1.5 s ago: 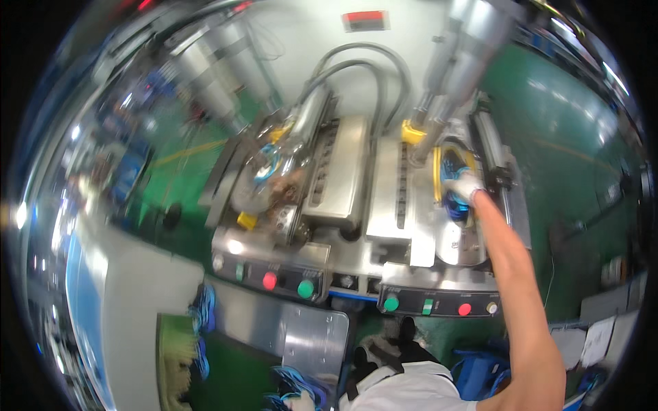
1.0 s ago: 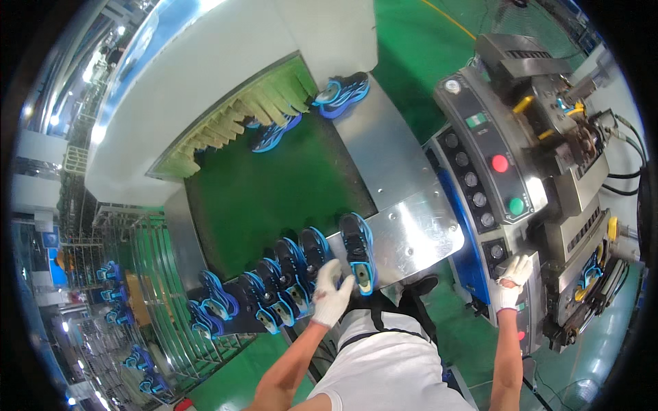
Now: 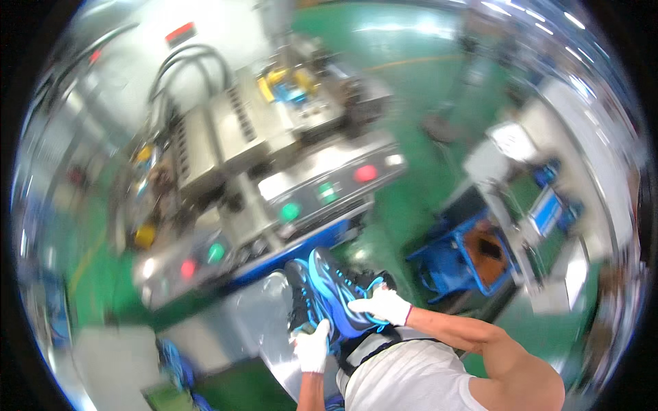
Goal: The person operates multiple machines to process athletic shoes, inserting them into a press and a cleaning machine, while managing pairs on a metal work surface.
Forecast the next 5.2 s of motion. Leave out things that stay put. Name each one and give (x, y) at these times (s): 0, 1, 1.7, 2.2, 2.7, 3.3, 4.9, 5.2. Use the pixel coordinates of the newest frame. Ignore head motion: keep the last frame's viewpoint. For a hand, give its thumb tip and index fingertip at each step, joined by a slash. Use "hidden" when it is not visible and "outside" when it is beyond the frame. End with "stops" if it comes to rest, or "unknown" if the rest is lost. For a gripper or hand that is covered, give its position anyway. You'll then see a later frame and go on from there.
black and blue sneaker: (344, 294) (553, 234) hidden hidden hidden hidden hidden hidden
black and blue sneaker: (304, 303) (526, 189) hidden hidden hidden hidden hidden hidden
black and blue sneaker: (211, 410) (211, 410) (211, 410) outside outside (220, 295) (154, 190) (130, 227)
black and blue sneaker: (127, 218) (127, 218) (127, 218) (127, 218) (127, 218) (127, 218) (277, 375) (288, 386)
left hand: (328, 324)/(310, 331) (528, 208)/(518, 186) outside outside (259, 407)/(252, 405) (130, 242)/(114, 239) (296, 376)/(288, 390) (300, 384)/(298, 398)
right hand: (345, 309)/(372, 304) (552, 233)/(560, 237) (369, 258)/(370, 256) (362, 263)/(367, 259) (282, 399)/(260, 386) (274, 284)/(264, 273) (143, 201)/(147, 197) (126, 238)/(122, 217)

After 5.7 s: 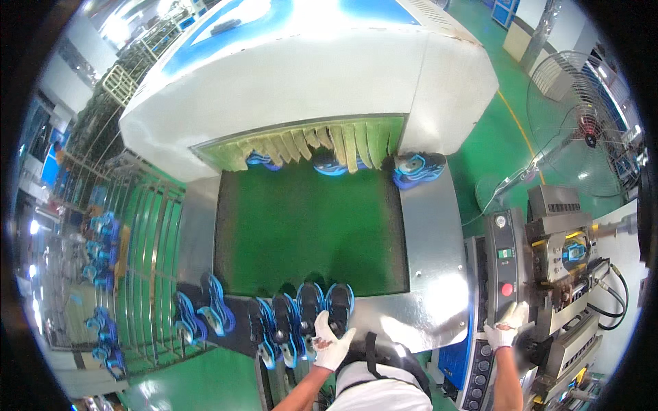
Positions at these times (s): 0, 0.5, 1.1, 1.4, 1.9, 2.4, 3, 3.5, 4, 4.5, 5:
black and blue sneaker: (566, 392) (566, 392) (566, 392) (566, 392) (566, 392) (547, 376) (542, 393) (394, 313) (379, 327) (381, 323) (378, 306)
black and blue sneaker: (338, 307) (343, 309) (343, 309) (343, 309) (343, 309) (343, 309) (343, 309) (343, 309) (343, 309) (343, 309) (352, 298)
black and blue sneaker: (263, 160) (273, 162) (316, 231) (449, 311) outside outside (540, 407) (541, 372) (558, 379) stops
left hand: (349, 327)/(325, 310) (254, 160)/(245, 151) (317, 226)/(315, 220) (441, 338)/(447, 331) (534, 392)/(547, 381) (545, 375)/(554, 360) (532, 380)/(547, 365) (370, 326)/(360, 307) (382, 330)/(373, 322) (373, 331)/(374, 314) (349, 311)/(343, 291)
right hand: (487, 326)/(517, 303) (451, 364)/(471, 361) (403, 351)/(420, 344) (418, 335)/(435, 323) outside outside (538, 410)/(537, 407) (556, 362)/(554, 366) (539, 375)/(556, 375) (420, 354)/(444, 338) (374, 317)/(383, 317)

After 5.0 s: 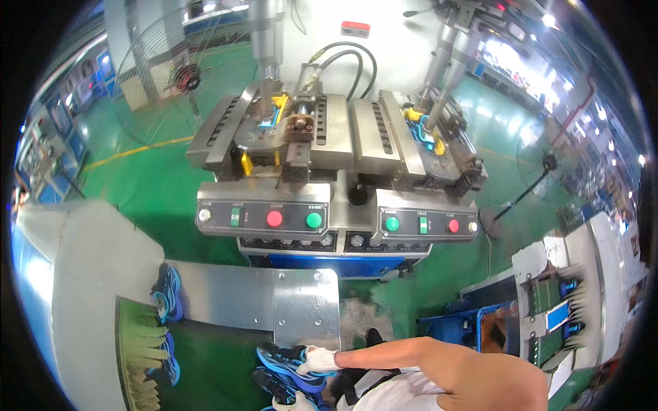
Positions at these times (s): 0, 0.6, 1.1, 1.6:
black and blue sneaker: (292, 363) (497, 313) (556, 342) hidden
black and blue sneaker: (282, 387) (484, 298) (562, 289) (558, 284)
left hand: (297, 390)/(275, 395) (471, 320)/(470, 293) (552, 297)/(557, 282) (457, 306)/(451, 303)
right hand: (302, 370)/(307, 356) (493, 332)/(486, 334) (557, 340)/(561, 349) (504, 284)/(502, 278)

